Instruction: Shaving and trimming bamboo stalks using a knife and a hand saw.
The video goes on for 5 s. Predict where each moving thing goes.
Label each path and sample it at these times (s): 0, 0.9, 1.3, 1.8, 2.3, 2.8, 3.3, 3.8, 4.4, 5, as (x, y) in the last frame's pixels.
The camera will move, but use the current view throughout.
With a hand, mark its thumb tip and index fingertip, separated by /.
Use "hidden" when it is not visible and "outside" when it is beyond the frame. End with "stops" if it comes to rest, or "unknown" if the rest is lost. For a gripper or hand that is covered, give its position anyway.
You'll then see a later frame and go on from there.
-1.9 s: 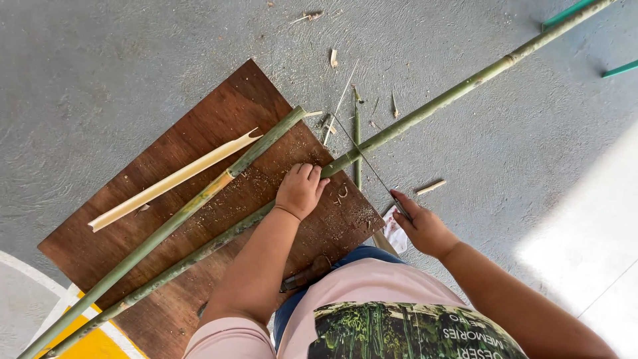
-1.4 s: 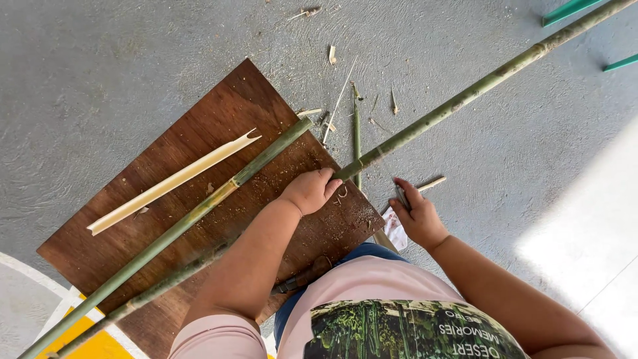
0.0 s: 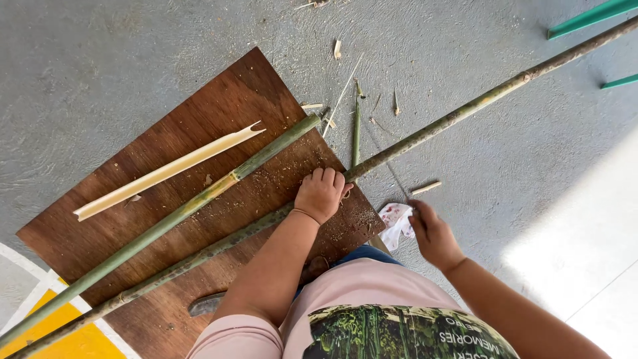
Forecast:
hand saw with grey handle: (399, 182) (383, 191) (383, 190) (378, 180) (381, 189) (377, 182) (379, 183) (377, 177) (377, 179) (372, 174)
long dark mottled bamboo pole: (274, 216) (200, 260) (200, 259) (198, 258) (200, 259) stops
right hand: (412, 219)/(411, 202) (402, 229)/(403, 222) (404, 228)/(405, 222) (398, 223)/(399, 216) (402, 231)/(403, 223) (398, 224)/(399, 218) (401, 225)/(401, 218) (397, 218)/(398, 212) (396, 218)/(397, 212) (393, 214)/(394, 209)

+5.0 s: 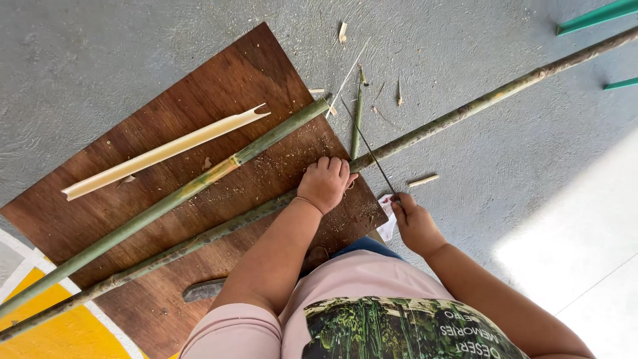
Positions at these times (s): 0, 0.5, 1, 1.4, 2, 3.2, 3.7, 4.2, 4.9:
hand saw with grey handle: (377, 164) (377, 161) (380, 167) (380, 168) (376, 157) (392, 181) (392, 182) (391, 179) (366, 146)
right hand: (395, 205)/(396, 200) (392, 201)/(392, 197) (399, 209)/(400, 203) (398, 209)/(401, 205) (393, 197)/(397, 195) (410, 221)/(414, 216) (409, 219)/(412, 215) (408, 218)/(413, 214) (381, 186)/(388, 186)

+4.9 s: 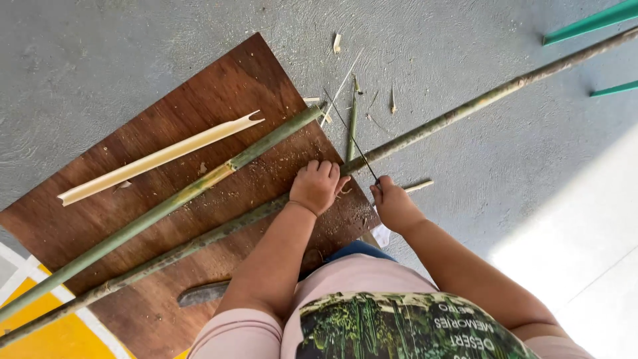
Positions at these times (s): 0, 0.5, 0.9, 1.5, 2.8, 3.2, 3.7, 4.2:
hand saw with grey handle: (359, 150) (361, 151) (356, 150) (369, 172) (361, 158) (365, 169) (428, 176) (409, 172)
long dark mottled bamboo pole: (191, 245) (192, 244) (188, 248) (188, 247) (189, 249) (186, 247) (193, 246) (204, 251)
right hand: (374, 188)/(381, 189) (376, 187)/(384, 189) (374, 187)/(381, 188) (382, 205)/(388, 204) (374, 191)/(381, 192) (378, 200)/(384, 201) (433, 211)/(438, 215) (410, 205)/(419, 197)

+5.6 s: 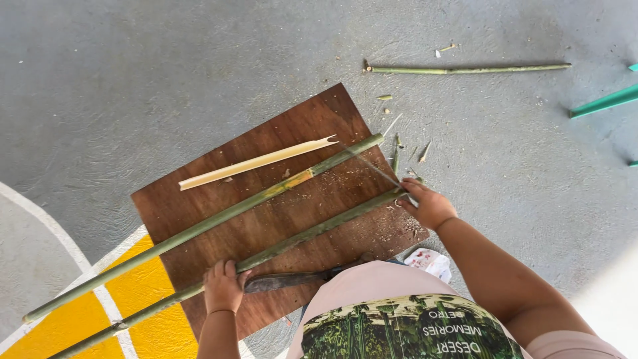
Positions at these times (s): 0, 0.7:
hand saw with grey handle: (383, 175) (359, 171)
long dark mottled bamboo pole: (214, 280) (249, 239)
left hand: (247, 270)/(232, 263) (338, 226)/(323, 208)
right hand: (401, 203)/(401, 183) (377, 219)/(402, 198)

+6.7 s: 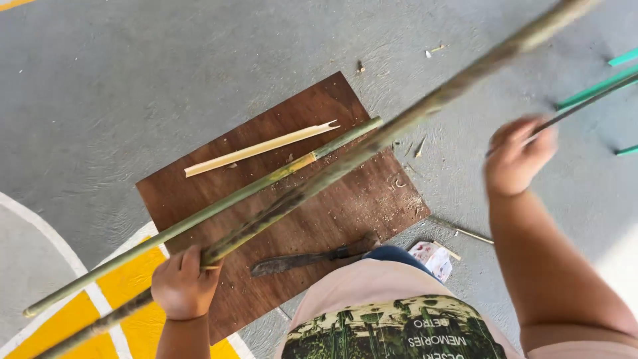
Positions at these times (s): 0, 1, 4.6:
hand saw with grey handle: (563, 115) (304, 233) (316, 177)
long dark mottled bamboo pole: (299, 195) (321, 169) (413, 146)
shorter mottled bamboo piece: (469, 233) (469, 233) (430, 146)
left hand: (220, 249)/(200, 249) (216, 255)/(186, 249) (291, 163)/(262, 148)
right hand: (528, 128)/(510, 132) (320, 227)/(324, 209) (479, 153)/(476, 157)

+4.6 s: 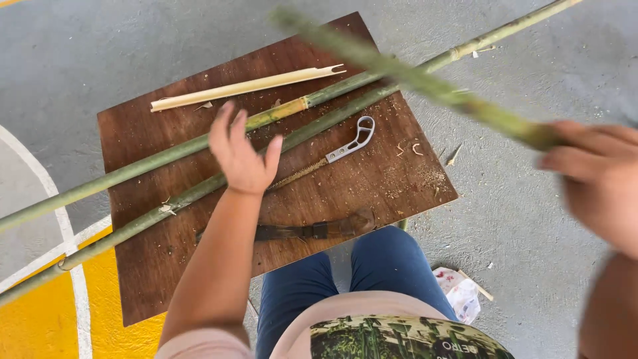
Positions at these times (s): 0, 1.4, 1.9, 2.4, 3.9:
green bamboo pole with yellow band: (169, 155) outside outside hidden hidden
shorter mottled bamboo piece: (478, 110) hidden hidden (299, 196) (311, 236)
right hand: (552, 157)/(546, 162) (615, 149)/outside outside unknown

